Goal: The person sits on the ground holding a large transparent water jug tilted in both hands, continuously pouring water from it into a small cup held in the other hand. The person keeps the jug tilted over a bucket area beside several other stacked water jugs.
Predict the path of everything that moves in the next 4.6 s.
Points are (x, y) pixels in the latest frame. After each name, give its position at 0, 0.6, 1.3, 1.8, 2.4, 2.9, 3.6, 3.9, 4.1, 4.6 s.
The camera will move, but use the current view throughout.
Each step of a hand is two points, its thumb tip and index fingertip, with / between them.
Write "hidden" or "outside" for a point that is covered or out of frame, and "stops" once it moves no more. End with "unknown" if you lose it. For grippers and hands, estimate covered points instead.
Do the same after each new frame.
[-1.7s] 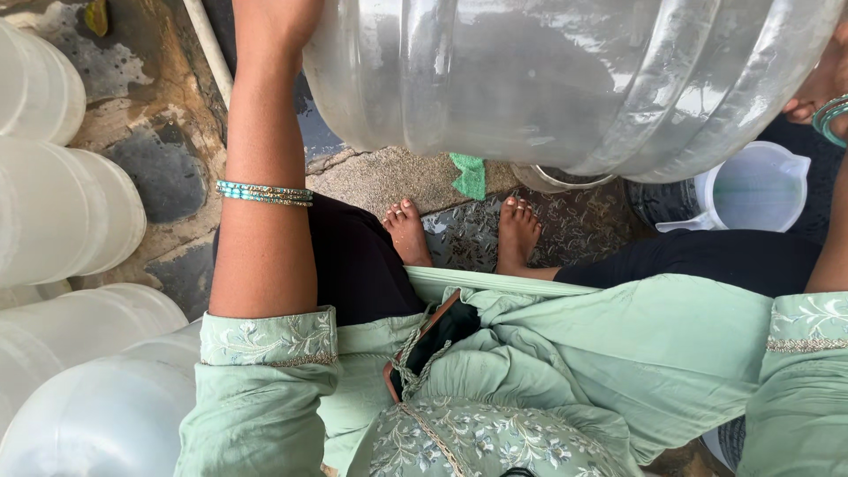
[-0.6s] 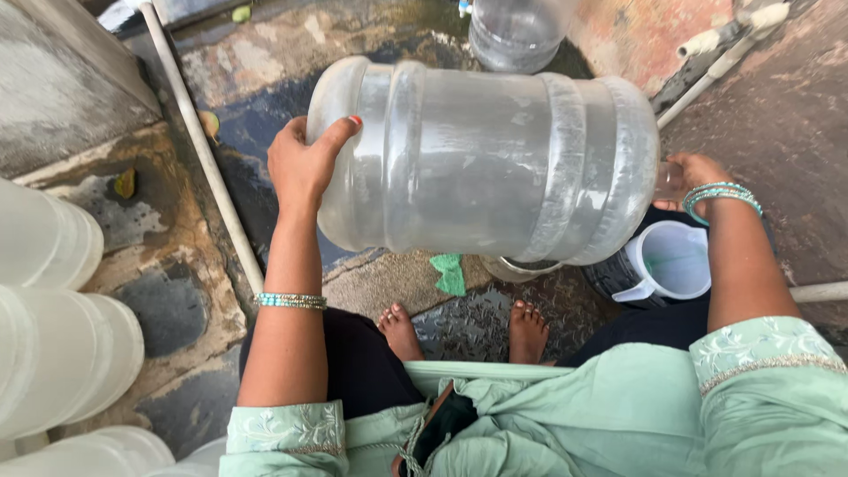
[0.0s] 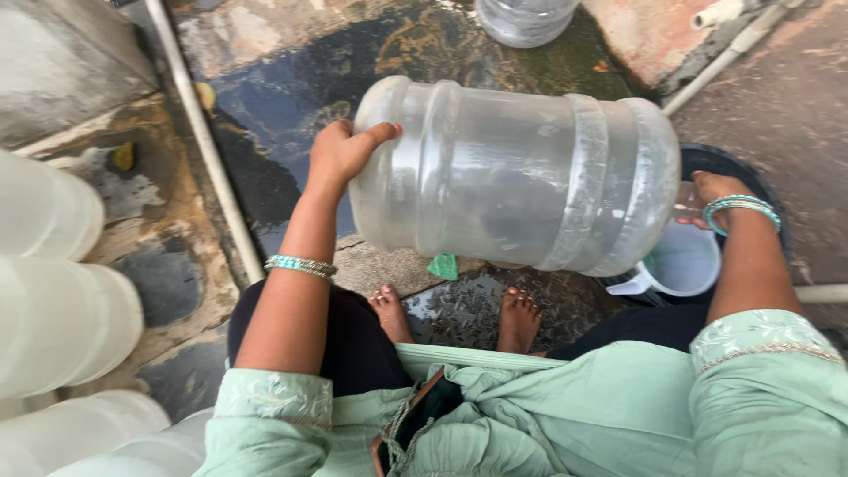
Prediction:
large transparent water jug: (517, 175) (518, 175) (499, 161) (494, 164) (516, 175) (525, 178) (517, 130) (530, 43) (504, 112) (526, 66)
black phone in brown case: (415, 417) (415, 417) (412, 433) (410, 442) (413, 443) (403, 426) stops
left hand: (393, 131)/(364, 141) (315, 275)/(290, 260) (453, 374)/(428, 371) (387, 451)/(363, 443) (386, 444)/(374, 437) (385, 240)/(353, 240) (384, 91)/(354, 80) (332, 59)/outside (339, 69)/(306, 48) (299, 99)/(258, 12)
right hand: (695, 174)/(684, 191) (695, 170)/(684, 190) (682, 162)/(669, 173) (676, 162)/(663, 176) (696, 168)/(685, 185) (702, 169)/(692, 182) (714, 130)/(694, 151) (778, 90)/(741, 79) (723, 122)/(691, 148) (798, 111)/(763, 106)

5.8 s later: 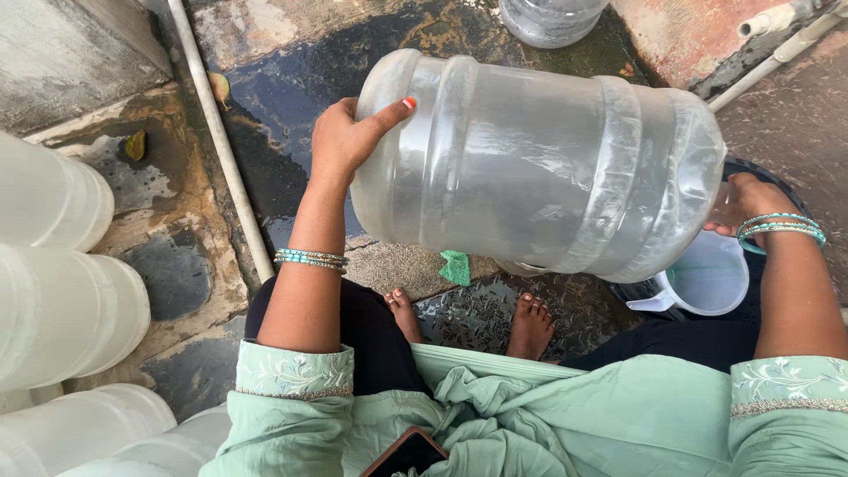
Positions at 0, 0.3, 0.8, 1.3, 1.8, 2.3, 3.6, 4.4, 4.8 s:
large transparent water jug: (537, 166) (535, 174) (531, 176) (518, 178) (517, 182) (518, 178) (576, 58) (583, 55) (529, 131)
left hand: (407, 108)/(371, 113) (409, 120)/(373, 127) (405, 122)/(375, 130) (406, 113)/(343, 106) (405, 109)/(367, 130) (405, 102)/(386, 117) (346, 64)/(332, 18) (305, 42)/outside (392, 69)/(351, 62)
right hand: (736, 177)/(715, 192) (731, 183)/(712, 198) (727, 182)/(714, 204) (716, 170)/(709, 202) (705, 180)/(686, 207) (709, 178)/(688, 202) (821, 125)/(802, 123) outside/(820, 82) (732, 151)/(706, 164)

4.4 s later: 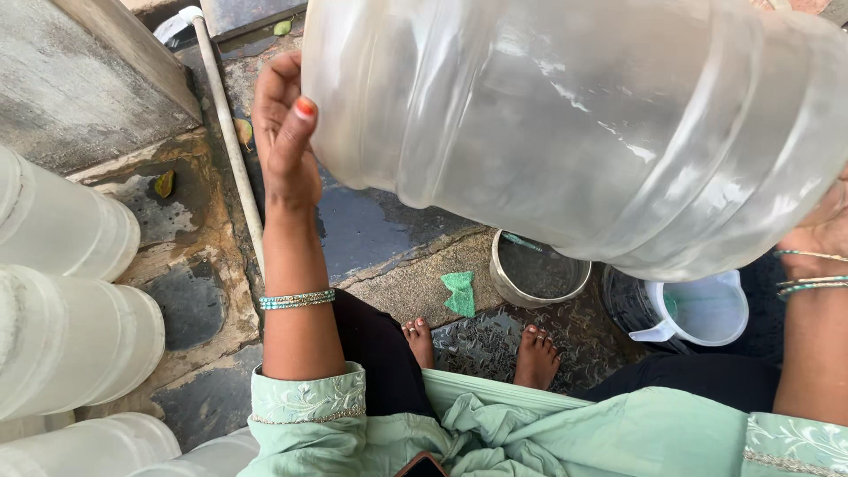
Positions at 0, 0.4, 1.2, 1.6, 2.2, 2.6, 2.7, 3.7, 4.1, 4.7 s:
large transparent water jug: (576, 113) (531, 176) (530, 184) (562, 112) (509, 161) (520, 134) (518, 154) (515, 203) (565, 110) (516, 165)
left hand: (327, 105)/(315, 50) (403, 123)/(366, 115) (404, 122)/(364, 123) (306, 101)/(302, 85) (359, 123)/(335, 111) (364, 113)/(336, 97) (372, 116)/(341, 109) (390, 136)/(358, 151) (318, 100)/(317, 81) (360, 117)/(340, 119)
right hand: (847, 165)/(803, 136) (729, 196)/(706, 207) (731, 200)/(710, 211) (832, 160)/(773, 139) (747, 176)/(719, 191) (745, 165)/(704, 174) (725, 176)/(685, 192) (713, 186)/(678, 218) (838, 150)/(766, 138) (737, 179)/(702, 205)

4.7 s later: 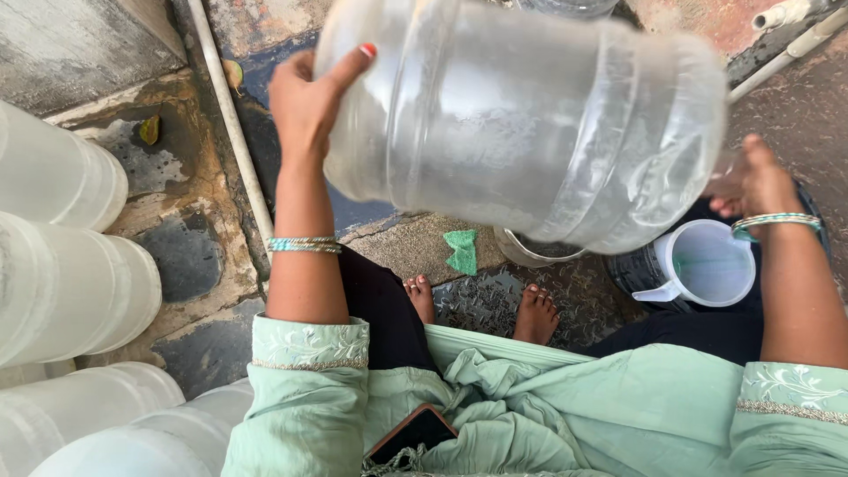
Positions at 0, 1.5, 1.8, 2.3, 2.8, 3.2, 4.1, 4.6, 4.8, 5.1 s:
large transparent water jug: (523, 117) (531, 139) (549, 104) (544, 118) (531, 138) (539, 152) (534, 171) stops
left hand: (361, 55)/(338, 59) (399, 64)/(352, 72) (382, 63)/(351, 54) (396, 51)/(365, 55) (392, 81)/(365, 90) (406, 90)/(377, 104) (422, 108)/(378, 119) (423, 97)/(378, 111) stops
right hand: (749, 139)/(710, 166) (728, 160)/(699, 175) (781, 129)/(750, 137) (768, 133)/(715, 152) (727, 162)/(711, 171) (728, 175)/(709, 185) (717, 177)/(707, 207) (720, 170)/(708, 196) (719, 170)/(706, 194) (714, 174)/(699, 201)

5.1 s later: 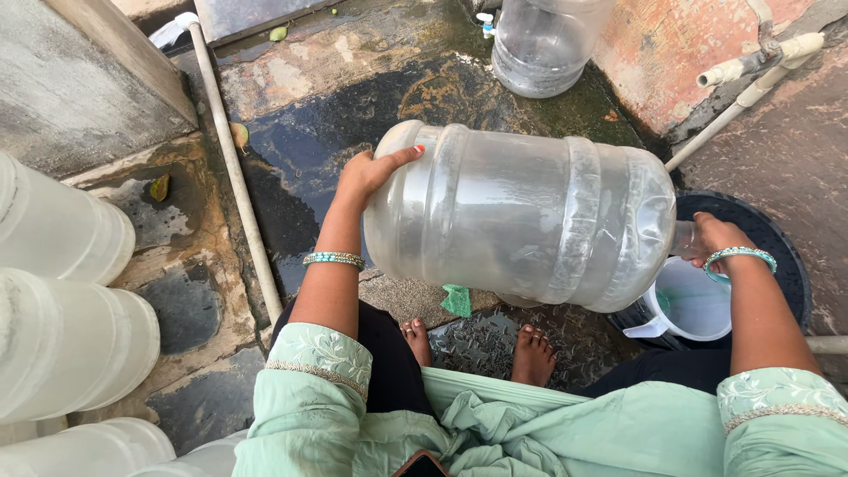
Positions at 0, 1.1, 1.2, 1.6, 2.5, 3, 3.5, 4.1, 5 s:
large transparent water jug: (519, 216) (512, 198) (514, 187) (503, 200) (504, 203) (509, 201) (500, 207) (508, 201) (497, 205)
left hand: (414, 155)/(378, 163) (391, 139)/(361, 148) (387, 135)/(355, 139) (383, 130)/(350, 146) (376, 130)/(353, 160) (381, 127)/(358, 157) (390, 138)/(357, 161) (392, 137)/(358, 155) (381, 132)/(351, 160)
right hand: (698, 214)/(687, 240) (695, 205)/(681, 224) (701, 198)/(685, 216) (683, 217)/(671, 234) (680, 216)/(672, 233) (687, 219)/(676, 235) (673, 206)/(660, 218) (674, 195)/(656, 213) (663, 202)/(650, 210)

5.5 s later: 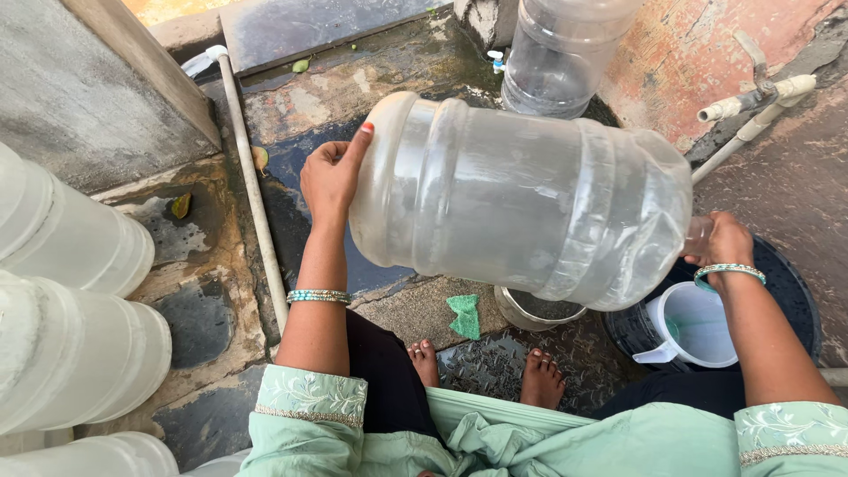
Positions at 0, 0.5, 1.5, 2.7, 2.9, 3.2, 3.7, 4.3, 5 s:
large transparent water jug: (521, 201) (517, 229) (515, 223) (514, 224) (511, 221) (510, 221) (506, 227) stops
left hand: (369, 134)/(358, 158) (403, 166)/(366, 171) (402, 167)/(369, 168) (403, 170)/(369, 171) (399, 170)/(367, 170) (398, 170)/(363, 170) stops
right hand: (717, 211)/(698, 221) (696, 232)/(681, 240) (695, 227)/(680, 236) (691, 230)/(679, 241) (695, 226)/(682, 241) (692, 221)/(680, 242) (684, 225)/(673, 246) (678, 230)/(672, 251) (677, 235)/(673, 259)

